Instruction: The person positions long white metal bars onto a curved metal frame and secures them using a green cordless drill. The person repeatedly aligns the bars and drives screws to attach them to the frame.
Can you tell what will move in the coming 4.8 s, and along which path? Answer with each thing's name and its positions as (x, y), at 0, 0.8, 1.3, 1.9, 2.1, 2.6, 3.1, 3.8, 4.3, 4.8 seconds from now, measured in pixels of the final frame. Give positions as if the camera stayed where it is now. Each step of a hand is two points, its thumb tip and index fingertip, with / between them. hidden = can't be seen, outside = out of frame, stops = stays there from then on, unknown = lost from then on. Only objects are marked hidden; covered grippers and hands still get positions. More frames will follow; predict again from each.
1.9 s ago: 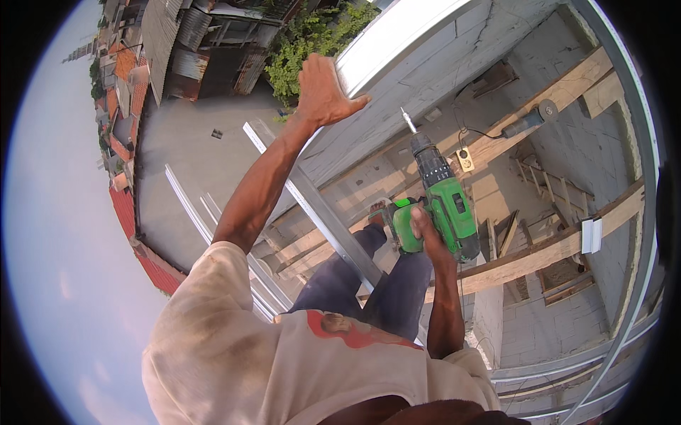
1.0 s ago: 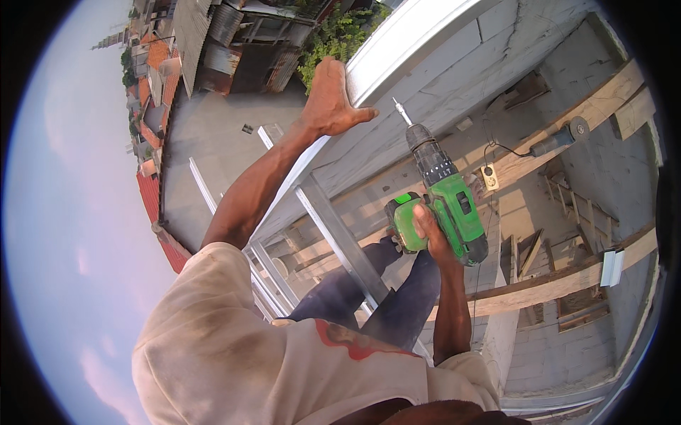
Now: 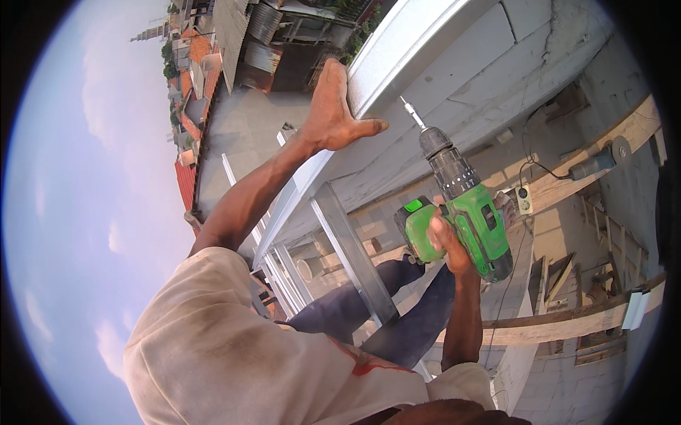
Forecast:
green cordless drill: (468, 211) (466, 211) (473, 213) (472, 215) (473, 215) (477, 217) (481, 214) (485, 212) (484, 206) (495, 196)
small metal screw: (403, 100) (397, 101) (404, 103) (406, 103) (407, 103) (408, 103) (408, 97) (413, 93) stops
right hand: (431, 221)/(439, 197) (429, 221)/(432, 203) (434, 221)/(438, 206) (433, 225)/(445, 207) (433, 225)/(445, 206) (433, 229)/(446, 212) (436, 224)/(450, 208) (448, 222)/(453, 208) (448, 215)/(456, 201) (448, 207)/(457, 193)

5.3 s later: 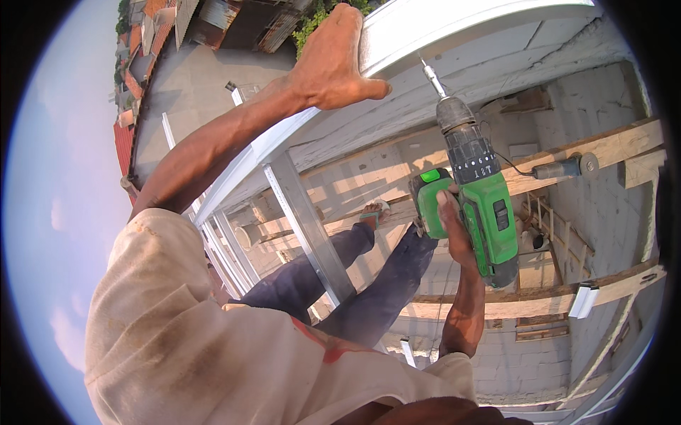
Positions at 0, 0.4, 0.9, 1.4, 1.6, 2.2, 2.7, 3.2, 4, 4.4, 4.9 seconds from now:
green cordless drill: (481, 198) (480, 194) (479, 192) (478, 190) (480, 186) (477, 186) (472, 173) (460, 238) (451, 296) (456, 309) (415, 334)
small metal screw: (422, 62) (421, 58) (422, 59) (422, 57) (419, 53) (420, 52) (417, 45) (436, 55) hidden hidden hidden
left hand: (381, 84)/(358, 32) (382, 83)/(358, 32) (382, 83)/(357, 34) (383, 81)/(357, 33) (382, 80)/(356, 34) (382, 80)/(358, 31) (381, 77)/(358, 26) (391, 73)/(365, 29) (412, 76)/(365, 27) (374, 9)/(361, 28) (302, 183)/(327, 170)
right hand: (440, 199)/(450, 188) (443, 197)/(459, 181) (444, 192)/(450, 178) (448, 194)/(465, 175) (448, 193)/(467, 175) (452, 186)/(471, 171) (448, 175)/(465, 157) (434, 231)/(455, 227) (419, 295)/(434, 285) (420, 308)/(436, 297) (376, 330)/(396, 318)

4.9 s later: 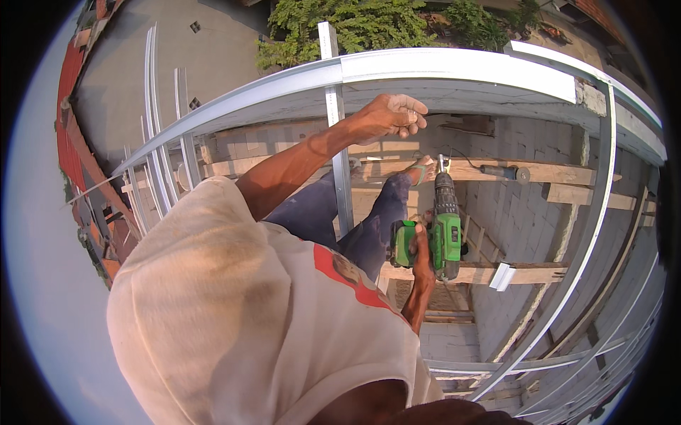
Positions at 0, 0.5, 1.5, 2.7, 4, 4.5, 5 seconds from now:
green cordless drill: (444, 229) (406, 229) (391, 235) (395, 222) (360, 159) stops
small metal screw: hidden hidden (368, 147) (389, 131) (349, 88) stops
left hand: (415, 111)/(422, 111) (377, 131)/(379, 137) (373, 144)/(367, 148) (360, 123)/(373, 124) (391, 87)/(393, 66) (387, 88)/(389, 68) (385, 88)/(387, 69)
right hand: (418, 226)/(423, 223) (377, 232)/(386, 229) (361, 236)/(379, 230) (366, 220)/(376, 217) (341, 159)/(340, 147) stops

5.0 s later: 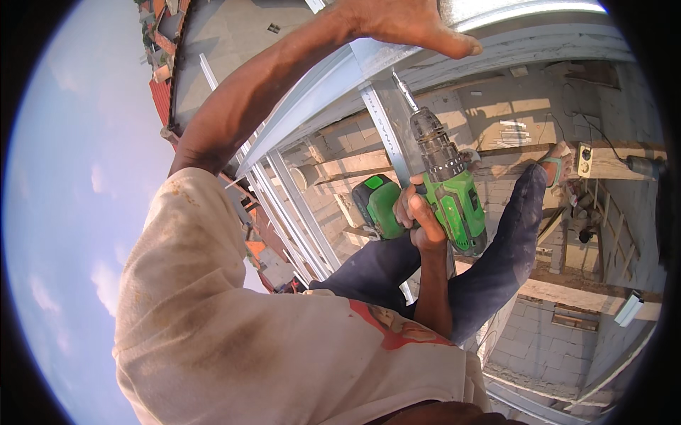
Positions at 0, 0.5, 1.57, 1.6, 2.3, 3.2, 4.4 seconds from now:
green cordless drill: (445, 192) (446, 188) (439, 179) (438, 179) (468, 189) (487, 240) (479, 259)
small metal screw: (393, 70) (394, 69) (387, 66) (390, 70) (427, 63) (437, 94) (435, 130)
left hand: (459, 53)/(451, 16) (461, 49)/(451, 13) (452, 44)/(441, 8) (452, 43)/(441, 8) (454, 39)/(443, 3) (436, 11)/outside (428, 124)/(435, 126)
right hand: (413, 200)/(415, 176) (408, 193)/(412, 177) (405, 182)/(407, 172) (404, 182)/(406, 173) (434, 187)/(431, 164) (450, 244)/(449, 208) (443, 262)/(447, 233)

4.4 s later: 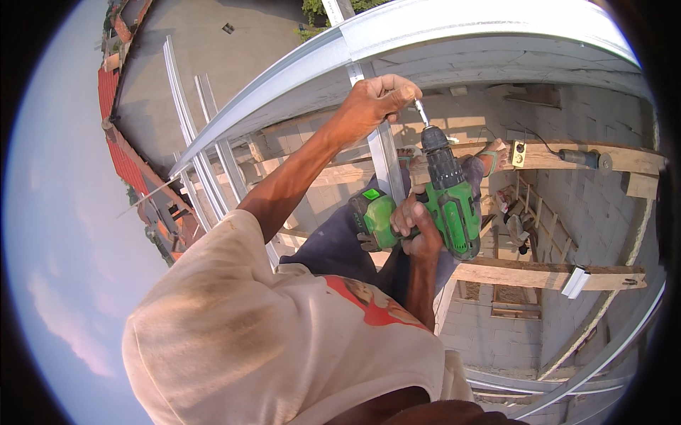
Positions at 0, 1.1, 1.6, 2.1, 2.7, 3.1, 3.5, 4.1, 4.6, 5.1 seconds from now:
green cordless drill: (447, 202) (398, 155) (401, 151) (404, 150) (402, 156) (405, 154) (406, 150) stops
small metal screw: (415, 98) hidden (376, 57) (379, 62) (376, 69) stops
left hand: (414, 89)/(412, 98) (405, 18)/outside (408, 21)/outside (407, 29)/outside (387, 43)/(407, 21) (384, 43)/(403, 23) (381, 42)/(400, 24) (377, 41)/(395, 25) stops
right hand: (418, 205)/(416, 185) (371, 159)/(369, 142) (374, 153)/(372, 139) (381, 151)/(375, 139) (373, 155)/(370, 145) (375, 157)/(374, 149) (378, 155)/(379, 147) stops

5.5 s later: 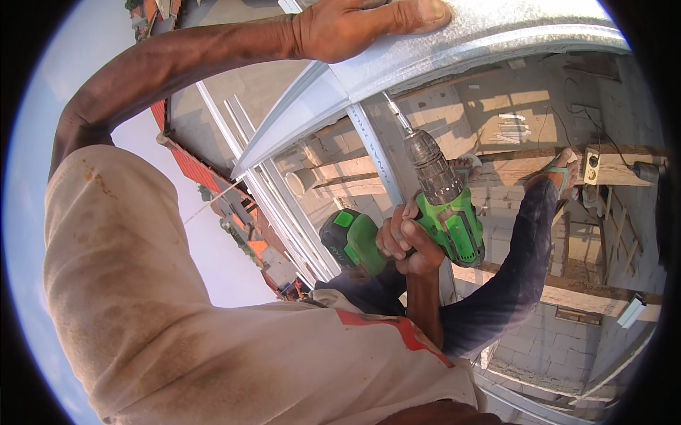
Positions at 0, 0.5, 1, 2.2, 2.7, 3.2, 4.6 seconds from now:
green cordless drill: (443, 212) (443, 212) (443, 214) (446, 206) (443, 201) (497, 249) (613, 369)
left hand: (363, 46)/(382, 23) (367, 45)/(384, 26) (367, 43)/(385, 27) (397, 35)/(412, 26) (430, 23)/outside (432, 24)/outside (498, 39)/(462, 1)
right hand: (407, 224)/(407, 212) (408, 222)/(408, 213) (407, 221)/(406, 210) (411, 215)/(405, 187) (410, 218)/(403, 198) (478, 265)/(456, 234) (606, 354)/(593, 330)

